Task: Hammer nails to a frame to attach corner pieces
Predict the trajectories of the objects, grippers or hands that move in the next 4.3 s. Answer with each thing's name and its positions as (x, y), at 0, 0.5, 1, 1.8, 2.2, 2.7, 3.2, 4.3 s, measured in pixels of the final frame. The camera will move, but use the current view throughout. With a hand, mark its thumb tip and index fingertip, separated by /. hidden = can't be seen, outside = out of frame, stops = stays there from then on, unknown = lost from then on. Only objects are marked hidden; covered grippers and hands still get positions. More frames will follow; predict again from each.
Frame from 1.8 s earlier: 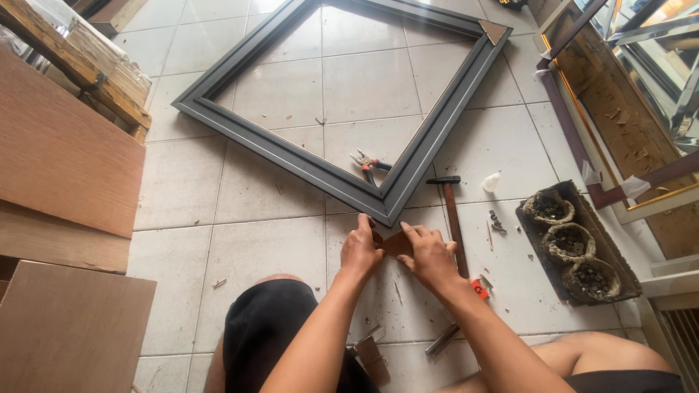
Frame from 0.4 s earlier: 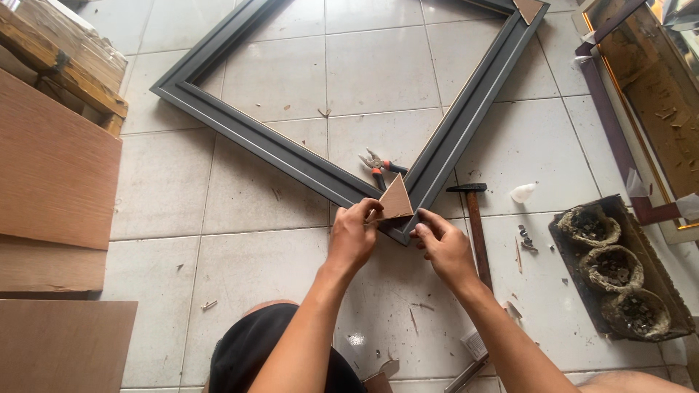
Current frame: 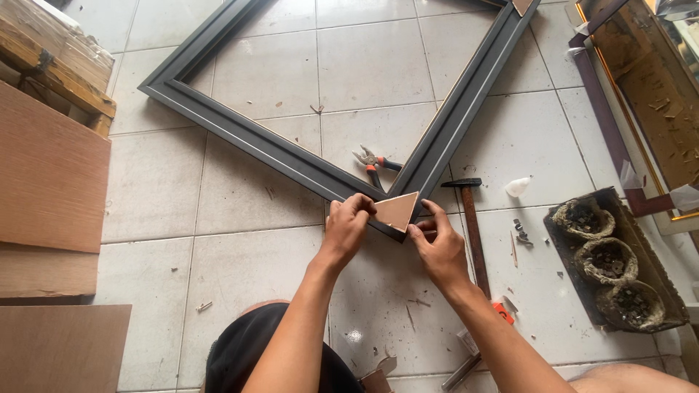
small white glue bottle: (517, 188) (517, 188) (517, 188) (516, 187) (449, 223) (439, 222) (437, 218) (435, 214)
left hand: (364, 215)/(375, 213) (377, 226)/(375, 224) (400, 253)/(409, 214) (397, 228)/(411, 206) stops
right hand: (412, 227)/(423, 201) (407, 228)/(410, 204) (439, 216)/(439, 197) (498, 190)/(503, 195) (439, 228)/(447, 221) (434, 227)/(442, 220) (432, 223)/(441, 219) (432, 215)/(445, 223)

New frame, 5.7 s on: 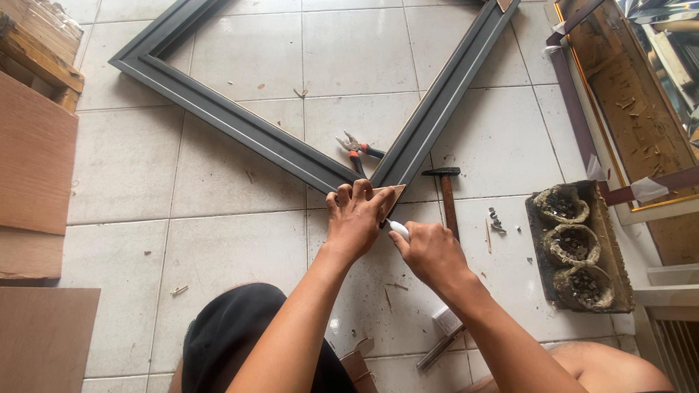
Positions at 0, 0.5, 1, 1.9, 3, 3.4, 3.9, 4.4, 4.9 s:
small white glue bottle: (399, 229) (419, 200) (409, 224) (368, 219) (378, 226) (395, 232) (482, 199) (475, 192) (475, 192)
left hand: (379, 214)/(391, 192) (379, 214)/(390, 191) (381, 211)/(388, 190) (354, 206)/(389, 193) (354, 206)/(389, 192) (354, 204)/(390, 191) (366, 206)/(377, 199) (389, 241)/(385, 203) (392, 248)/(380, 206)
right hand: (396, 231)/(410, 243) (413, 201)/(425, 212) (398, 222)/(408, 240) (362, 222)/(375, 230) (378, 229)/(393, 241) (386, 233)/(401, 251) (471, 201)/(482, 197) (487, 216)/(500, 197) (409, 234)/(390, 202)

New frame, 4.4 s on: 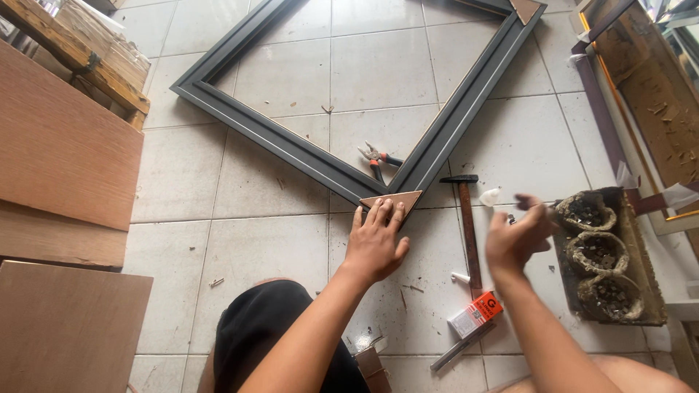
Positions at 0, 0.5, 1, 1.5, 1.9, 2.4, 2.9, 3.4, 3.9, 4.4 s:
left hand: (405, 241)/(402, 206) (408, 248)/(397, 209) (396, 235)/(390, 196) (401, 248)/(385, 201) (360, 213)/(362, 176) (350, 230)/(367, 207) (361, 216)/(361, 195) (380, 256)/(387, 225) (348, 206)/(347, 218) (378, 241)/(395, 208)
right hand: (506, 220)/(518, 201) (425, 236)/(408, 206) (428, 229)/(412, 199) (415, 237)/(395, 206) (411, 238)/(388, 210) (412, 239)/(388, 209) (411, 241)/(389, 210) (411, 238)/(389, 210) (409, 207)/(413, 213) (425, 225)/(422, 196)

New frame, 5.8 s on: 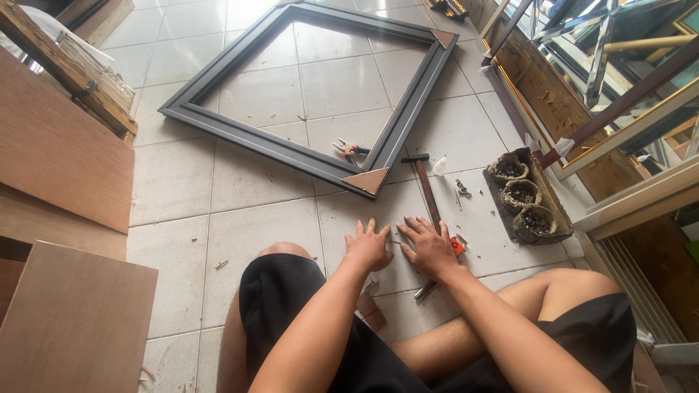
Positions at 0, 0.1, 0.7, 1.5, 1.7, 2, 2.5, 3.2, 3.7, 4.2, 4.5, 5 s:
dark gray picture frame: (311, 91) (311, 91) (311, 91) (302, 77) (293, 66) (287, 65) (295, 65) (307, 69) (323, 70) (304, 46) (294, 53) (316, 65)
triangular plywood corner piece: (369, 180) (369, 180) (369, 180) (370, 173) (372, 150) (369, 144) (389, 149) (426, 146) (456, 142) (461, 100) (452, 88) (467, 52)
left hand: (391, 256)/(387, 228) (392, 255)/(388, 228) (366, 197)/(352, 205) (328, 177)/(338, 177) (322, 157)/(336, 150) (316, 153)/(333, 144) (342, 164)/(354, 157) (313, 130)/(338, 133) (248, 107)/(245, 111) (261, 120)/(252, 124) (275, 125)/(267, 131) (305, 138)/(307, 141)
right hand: (401, 245)/(397, 227) (401, 244)/(397, 227) (401, 240)/(397, 225) (394, 171)/(374, 192) (369, 180)/(369, 183) (350, 166)/(355, 170) (383, 171)/(381, 173) (373, 130)/(380, 137) (403, 132)/(408, 134) (426, 107)/(429, 110) (425, 103)/(425, 101) (357, 113)/(349, 121)

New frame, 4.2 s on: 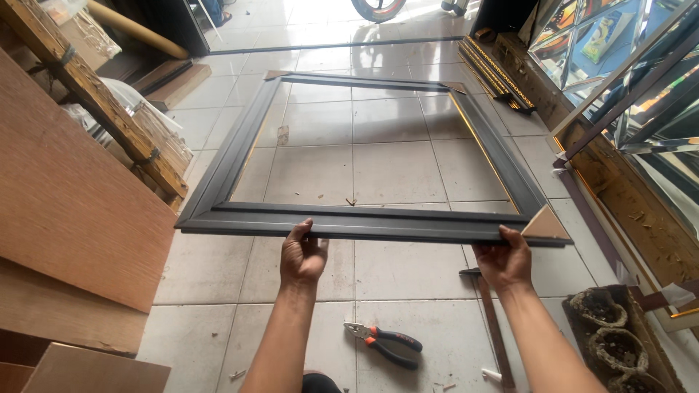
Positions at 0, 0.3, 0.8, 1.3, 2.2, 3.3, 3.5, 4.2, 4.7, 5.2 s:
dark gray picture frame: (369, 148) (358, 152) (380, 165) (395, 167) (375, 162) (373, 185) (370, 185) (398, 195) stops
triangular plywood corner piece: (545, 226) (531, 207) (553, 171) (573, 145) (519, 143) (525, 154) (528, 154) (535, 157) stops
hammer with wooden handle: (493, 327) (493, 327) (493, 327) (493, 327) (493, 327) (493, 348) (498, 337) stops
left hand: (312, 220)/(303, 221) (327, 228)/(317, 233) (357, 243)/(357, 240) (289, 254)/(291, 240) (356, 252)/(339, 237) (366, 272)/(348, 274) (369, 270)/(339, 273) (444, 372)/(436, 319) (405, 324)/(386, 288) (402, 323)/(395, 299)
right hand: (500, 226)/(502, 229) (494, 214)/(493, 211) (417, 220)/(406, 227) (448, 216)/(461, 212) (484, 201)/(476, 205) outside/(397, 371) outside/(434, 386) (494, 333)/(492, 317) (523, 313)/(530, 310) (498, 290)/(501, 294)

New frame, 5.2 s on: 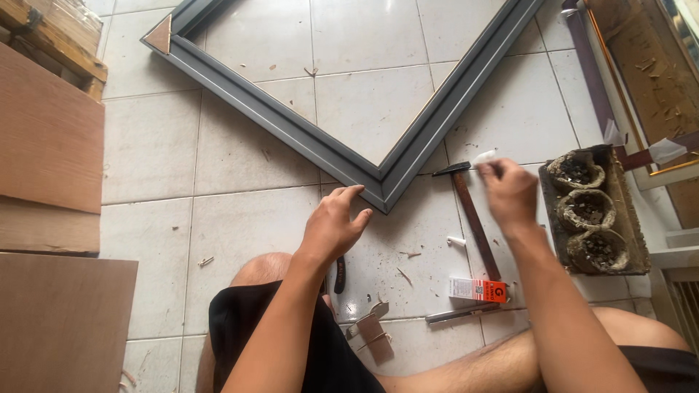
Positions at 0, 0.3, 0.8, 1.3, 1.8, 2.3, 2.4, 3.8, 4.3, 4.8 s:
small metal nail: hidden hidden hidden (470, 173) (391, 191) (387, 198) stops
left hand: (369, 211)/(362, 186) (383, 213)/(372, 180) (384, 218)/(373, 178) (370, 204)/(359, 173) (373, 207)/(355, 171) stops
right hand: (478, 168)/(481, 172) (494, 183)/(494, 173) (472, 187)/(465, 177) (456, 169)/(457, 169) (396, 195)/(388, 183) (389, 199)/(383, 193) (390, 198)/(384, 192) (388, 196)/(388, 186) (390, 194)/(383, 185) (389, 197)/(381, 190)

